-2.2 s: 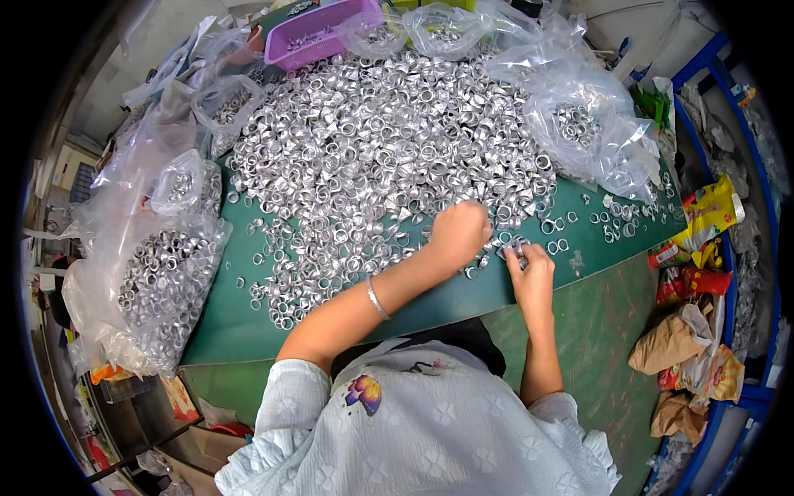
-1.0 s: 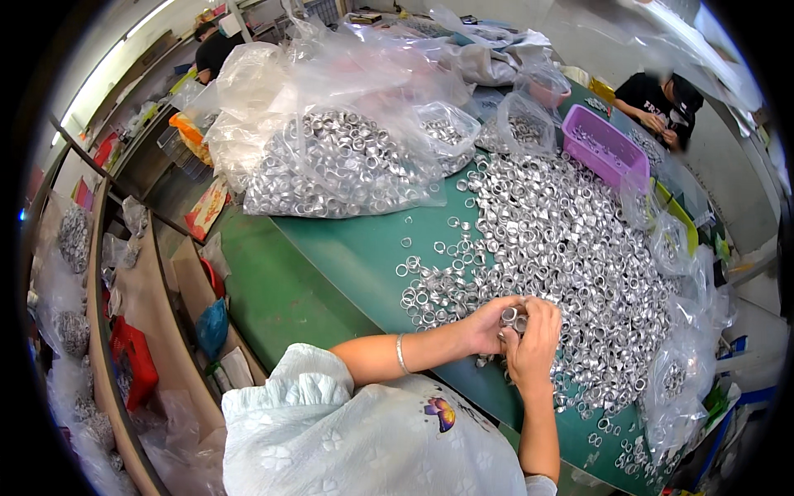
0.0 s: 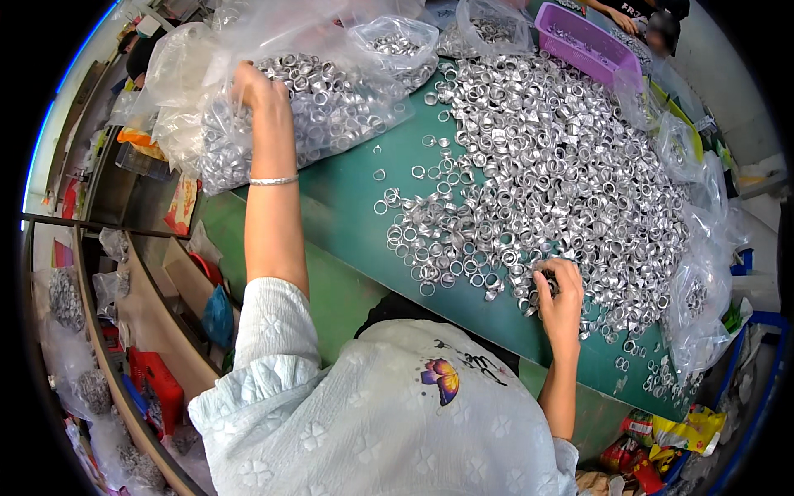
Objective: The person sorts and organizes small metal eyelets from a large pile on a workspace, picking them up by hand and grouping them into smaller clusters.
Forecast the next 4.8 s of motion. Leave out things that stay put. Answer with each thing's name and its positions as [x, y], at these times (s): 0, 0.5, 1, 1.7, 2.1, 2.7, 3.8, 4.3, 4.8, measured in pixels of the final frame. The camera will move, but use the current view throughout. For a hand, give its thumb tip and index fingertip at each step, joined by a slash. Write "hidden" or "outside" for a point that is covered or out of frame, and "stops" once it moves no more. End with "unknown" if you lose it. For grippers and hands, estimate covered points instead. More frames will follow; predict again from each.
handful of silver metal rings: hidden hidden hidden hidden hidden [445, 217] [399, 181] [384, 163] [421, 174]
small silver metal piece: hidden hidden hidden hidden hidden hidden [557, 306] [657, 348] hidden
left hand: [248, 63]/[251, 62] [329, 58]/[314, 39] [453, 279]/[446, 220] [448, 252]/[443, 194] [455, 234]/[456, 201] [444, 218]/[453, 198] [410, 182]/[409, 175] [400, 158]/[400, 159] [418, 172]/[417, 150]
right hand: [539, 276]/[544, 270] [532, 275]/[539, 270] [510, 269]/[523, 252] [502, 280]/[508, 253] [527, 272]/[537, 258] [489, 225]/[498, 207] [554, 303]/[548, 288] [655, 343]/[661, 333] [695, 347]/[706, 342]

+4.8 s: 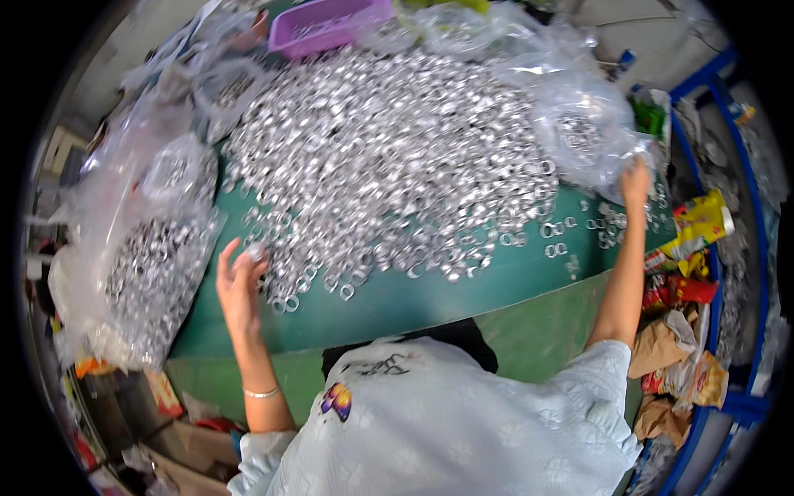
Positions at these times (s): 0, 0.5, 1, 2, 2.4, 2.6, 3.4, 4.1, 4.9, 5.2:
handful of silver metal rings: [253, 255] [357, 267] [337, 275] hidden hidden hidden hidden hidden [345, 169] [347, 165]
handful of silver metal rings: hidden hidden hidden [534, 216] [535, 208] [536, 203] [538, 186] [539, 183] [536, 190] [535, 193]
left hand: [247, 257]/[239, 240] [373, 268]/[372, 247] [347, 265]/[345, 257] [412, 179]/[413, 159] [409, 188]/[409, 170] [412, 192]/[408, 170] [391, 211]/[387, 196] [390, 236]/[395, 220] [360, 173]/[355, 160] [352, 163]/[350, 153]
right hand: [626, 167]/[632, 153] [461, 241]/[461, 230] [492, 230]/[495, 221] [516, 207]/[517, 201] [498, 205]/[502, 193] [509, 196]/[510, 189] [539, 175]/[535, 177] [544, 167]/[529, 170] [488, 188]/[499, 169] [536, 181]/[524, 175]

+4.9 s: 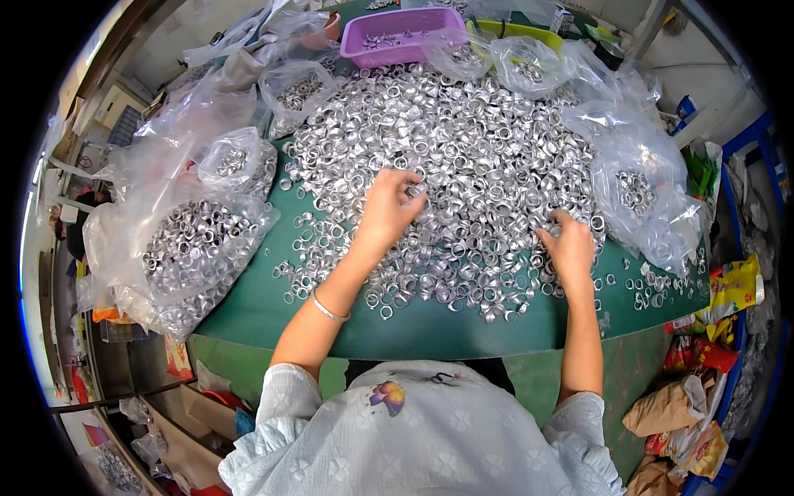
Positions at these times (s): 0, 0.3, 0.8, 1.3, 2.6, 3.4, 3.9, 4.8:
handful of silver metal rings: [408, 192] [411, 188] [424, 231] hidden [489, 263] [517, 257] [529, 275] [506, 253]
handful of silver metal rings: [586, 246] [585, 249] [561, 241] [577, 254] [596, 282] [603, 284] [590, 300] [581, 284]
left hand: [422, 199]/[419, 185] [416, 187]/[415, 176] [434, 206]/[441, 209] [498, 212]/[499, 202] [512, 253]/[516, 256] [536, 238]/[539, 251] [537, 283]/[542, 271] [516, 229]/[525, 233]
right hand: [541, 234]/[555, 217] [588, 238]/[577, 229] [550, 241]/[557, 226] [587, 241]/[580, 232] [582, 270]/[588, 273] [609, 266]/[605, 265] [598, 279]/[588, 277] [572, 270]/[577, 268]

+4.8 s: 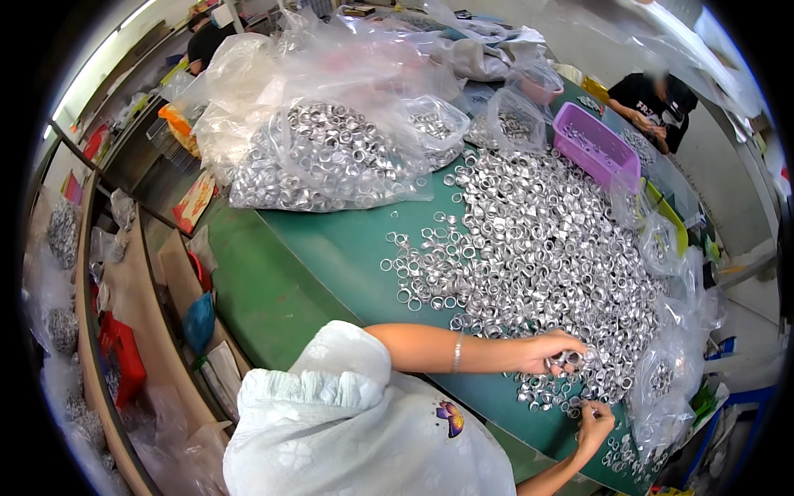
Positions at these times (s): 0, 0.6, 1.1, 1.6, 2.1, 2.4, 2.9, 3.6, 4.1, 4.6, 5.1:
handful of silver metal rings: [564, 360] [493, 321] [458, 246] [331, 119] hidden hidden hidden hidden hidden hidden hidden
handful of silver metal rings: [588, 416] [590, 405] [507, 270] [361, 128] hidden hidden hidden hidden hidden hidden hidden
few silver metal rings: hidden hidden hidden hidden hidden hidden hidden hidden hidden [496, 344] [533, 340]
left hand: [584, 349]/[585, 355] [510, 301]/[523, 309] [454, 223]/[460, 222] [304, 100]/[296, 99] [326, 109]/[306, 102] [448, 241]/[453, 218] [439, 291]/[445, 272] [469, 345]/[493, 334] [456, 331]/[470, 321] [461, 342]/[471, 326] [483, 313]/[480, 302]
right hand: [583, 404]/[586, 404] [586, 393]/[586, 392] [513, 244]/[500, 244] [373, 101]/[374, 110] [502, 222]/[497, 214] [493, 311]/[498, 294] [503, 328]/[505, 315] [483, 359]/[503, 336] [495, 364]/[502, 358] [491, 341]/[498, 341] [526, 332]/[535, 328]

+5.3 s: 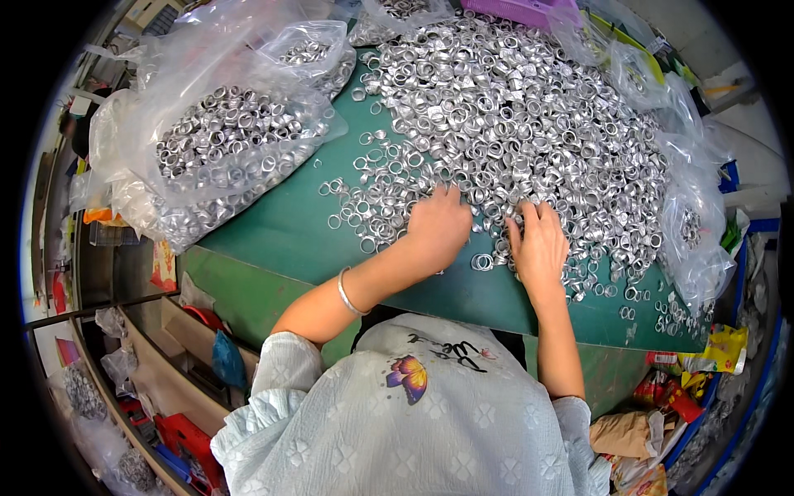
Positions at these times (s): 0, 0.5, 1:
few silver metal rings: [452, 241] [452, 231] [418, 212]
left hand: [458, 230]/[456, 215] [474, 236]/[463, 241] [433, 208]/[441, 205]

